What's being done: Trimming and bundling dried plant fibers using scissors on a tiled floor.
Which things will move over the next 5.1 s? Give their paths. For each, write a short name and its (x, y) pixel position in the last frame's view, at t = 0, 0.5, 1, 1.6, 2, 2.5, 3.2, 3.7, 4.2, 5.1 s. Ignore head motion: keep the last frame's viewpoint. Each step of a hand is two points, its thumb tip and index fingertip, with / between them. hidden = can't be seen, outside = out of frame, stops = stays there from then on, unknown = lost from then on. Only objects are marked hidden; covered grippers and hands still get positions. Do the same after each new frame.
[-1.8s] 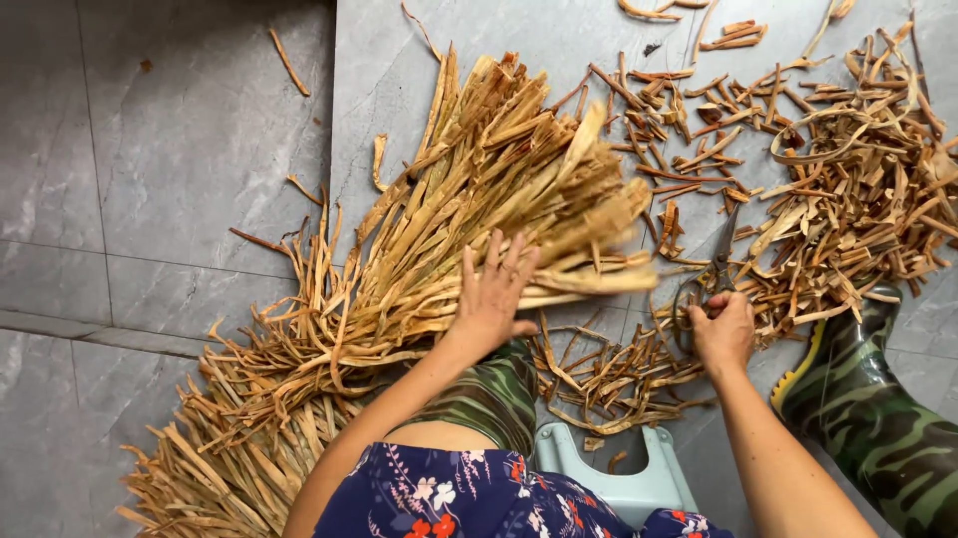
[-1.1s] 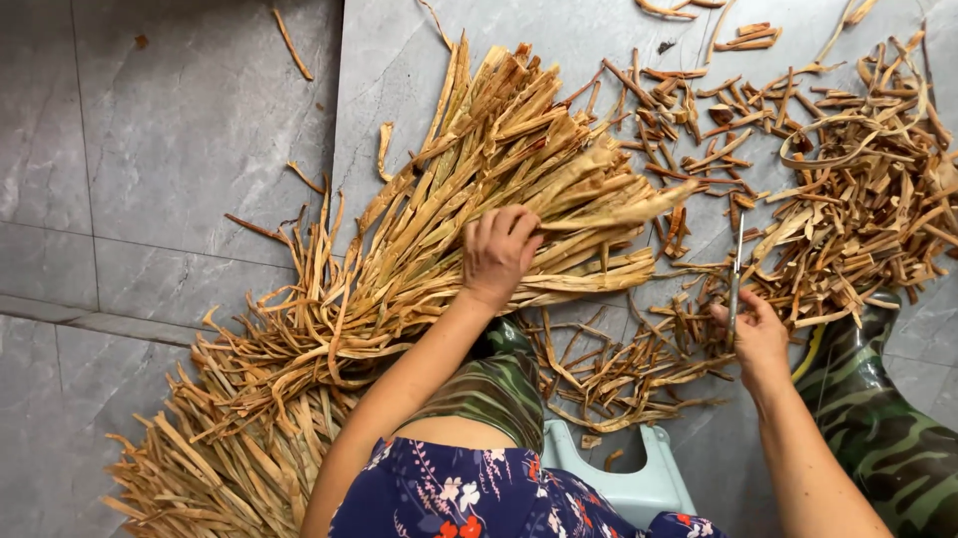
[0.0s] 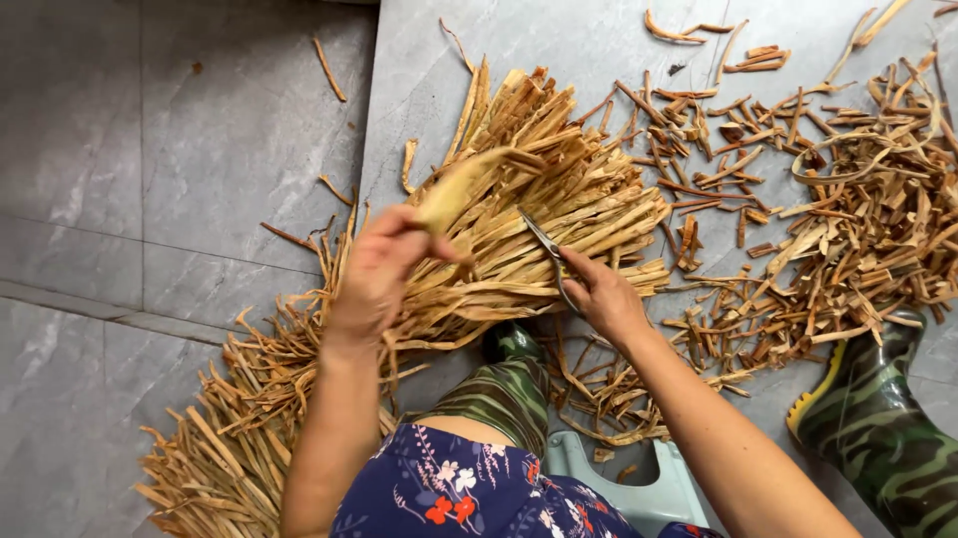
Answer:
metal scissors: (554, 259) (558, 257) (655, 313) (605, 264) (597, 244) (651, 257) (601, 265) (642, 287) (650, 274) (595, 269)
right hand: (563, 286)/(563, 250) (570, 286)/(569, 249) (667, 335)/(655, 300) (585, 294)/(603, 257) (579, 278)/(601, 238) (635, 263)/(652, 232) (600, 293)/(609, 252) (628, 303)/(643, 269) (633, 301)/(653, 260) (599, 300)/(602, 256)

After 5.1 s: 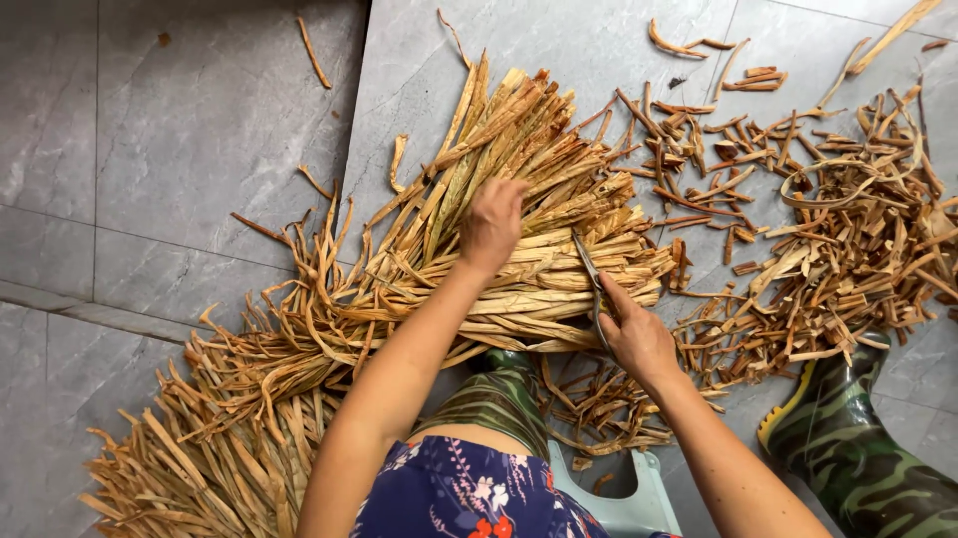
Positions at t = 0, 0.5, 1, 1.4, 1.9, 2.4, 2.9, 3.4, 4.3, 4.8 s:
metal scissors: (596, 284) (604, 287) (596, 251) (605, 256) (590, 227) (593, 263) (599, 261) (584, 256) (639, 265) (609, 285)
left hand: (527, 204)/(527, 192) (507, 187)/(505, 184) (521, 206)/(520, 200) (536, 222)/(538, 213) (549, 245)/(547, 216) (532, 192)/(526, 188) (536, 223)/(543, 221) (534, 207)/(524, 199) (555, 226)/(545, 208) (549, 217)/(543, 220)
right hand: (598, 316)/(603, 272) (591, 310)/(606, 268) (579, 266)/(597, 236) (587, 280)/(606, 251) (588, 264)/(608, 219) (597, 285)/(600, 244) (590, 286)/(606, 246) (584, 283)/(593, 241) (622, 262)/(641, 229) (599, 310)/(615, 268)

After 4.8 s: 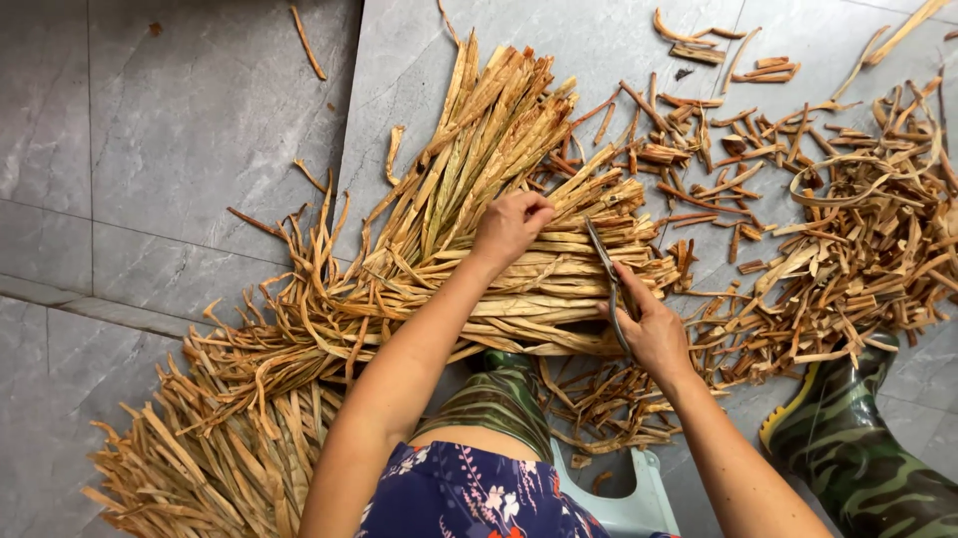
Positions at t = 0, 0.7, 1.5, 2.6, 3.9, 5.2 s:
metal scissors: (611, 279) (618, 273) (629, 278) (587, 260) (593, 267) (737, 327)
bundle of long dried plant fibers: (479, 242) (476, 242) (476, 242) (477, 243) (477, 263) (504, 253)
left hand: (550, 209)/(544, 211) (553, 209)/(550, 211) (542, 201)/(540, 205) (503, 183)/(491, 173) (507, 242)/(512, 195) (518, 156)/(505, 149)
right hand: (600, 305)/(617, 262) (605, 301)/(623, 259) (612, 303)/(631, 266) (589, 287)/(595, 245) (595, 292)/(601, 249) (565, 350)/(554, 356)

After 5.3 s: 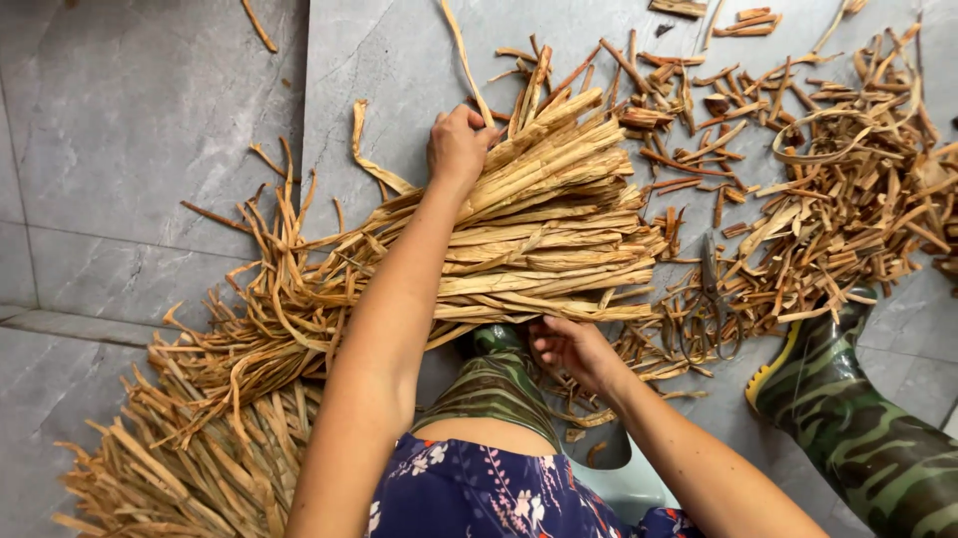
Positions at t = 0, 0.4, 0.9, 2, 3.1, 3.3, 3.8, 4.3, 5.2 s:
metal scissors: (709, 299) (709, 299) (709, 299) (709, 299) (709, 299) (709, 299) (713, 292) (715, 307) (608, 232)
bundle of long dried plant fibers: (479, 232) (475, 214) (476, 216) (468, 198) (486, 221) (483, 221) (476, 222) (468, 233) (466, 236)
left hand: (495, 130)/(479, 126) (520, 195)/(490, 110) (523, 236)/(502, 129) (528, 234)/(512, 138) (508, 208)/(475, 138) (504, 202)/(471, 135) (502, 204)/(468, 134) (504, 214)/(469, 143) (507, 216)/(474, 147)
right hand: (550, 317)/(540, 319) (543, 253)/(543, 253) (581, 296)/(577, 313) (610, 63)/(608, 44) (676, 297)/(674, 292) (644, 305)/(643, 299) (695, 317)/(720, 307) (707, 335)/(736, 314) (584, 268)/(618, 225)

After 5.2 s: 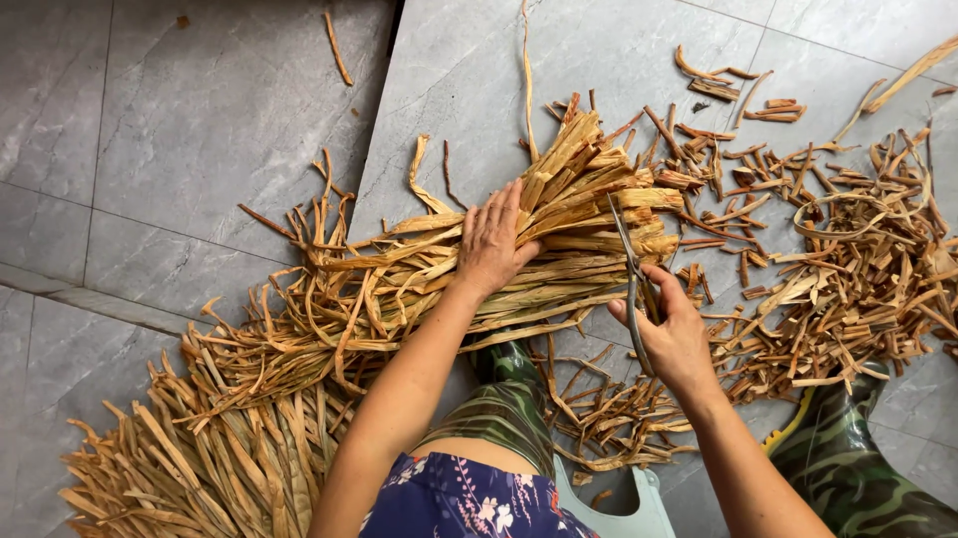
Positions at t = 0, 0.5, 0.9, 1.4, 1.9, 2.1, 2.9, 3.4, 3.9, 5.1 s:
metal scissors: (633, 272) (633, 247) (667, 256) (727, 280) (628, 318) (622, 302) (655, 311) (656, 308) (699, 337) (627, 308)
bundle of long dried plant fibers: (497, 262) (500, 260) (499, 253) (497, 246) (509, 241) (510, 239) (509, 238) (512, 239) (503, 238) (491, 215)
left hand: (537, 248)/(515, 181) (538, 249)/(518, 182) (536, 248)/(517, 182) (536, 232)/(512, 166) (546, 234)/(515, 159) (581, 255)/(583, 222) (604, 273)/(603, 252) (600, 268)/(601, 264) (570, 300)/(593, 262) (533, 195)/(531, 159)
right hand: (610, 303)/(644, 267) (617, 268)/(640, 237) (642, 283)/(676, 246) (688, 302)/(709, 269) (609, 333)/(621, 312) (603, 308)/(620, 288) (639, 328)/(645, 309) (633, 335)/(649, 305) (682, 341)/(677, 328) (612, 322)/(618, 295)

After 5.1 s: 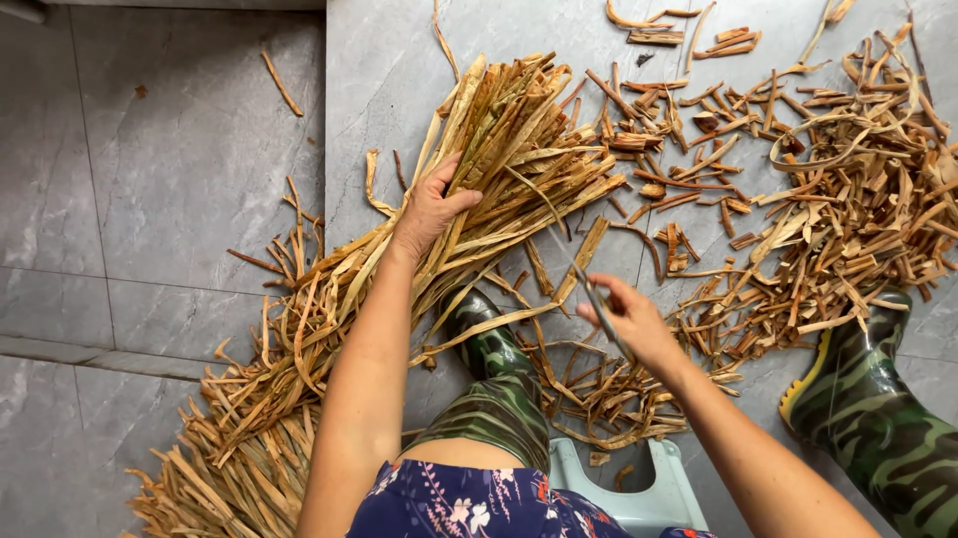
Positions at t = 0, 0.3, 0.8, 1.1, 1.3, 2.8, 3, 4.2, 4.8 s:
metal scissors: (590, 291) (604, 251) (594, 310) (549, 269) (528, 250) (590, 261) (594, 270) (573, 253) (536, 206)
bundle of long dried plant fibers: (445, 221) (442, 218) (439, 216) (429, 213) (429, 213) (417, 214) stops
left hand: (479, 195)/(474, 158) (515, 248)/(477, 160) (481, 204)/(442, 122) (492, 223)/(434, 130) (504, 255)/(473, 158) (529, 228)/(523, 216) (527, 230)/(519, 224) (471, 158)/(465, 150) (475, 154)/(463, 144)
right hand: (582, 307)/(591, 277) (589, 262)/(596, 234) (590, 327)/(590, 311) (544, 281)/(543, 267) (519, 262)/(529, 245) (582, 291)/(590, 251) (585, 302)/(594, 261) (563, 277)/(572, 244) (529, 229)/(535, 203)

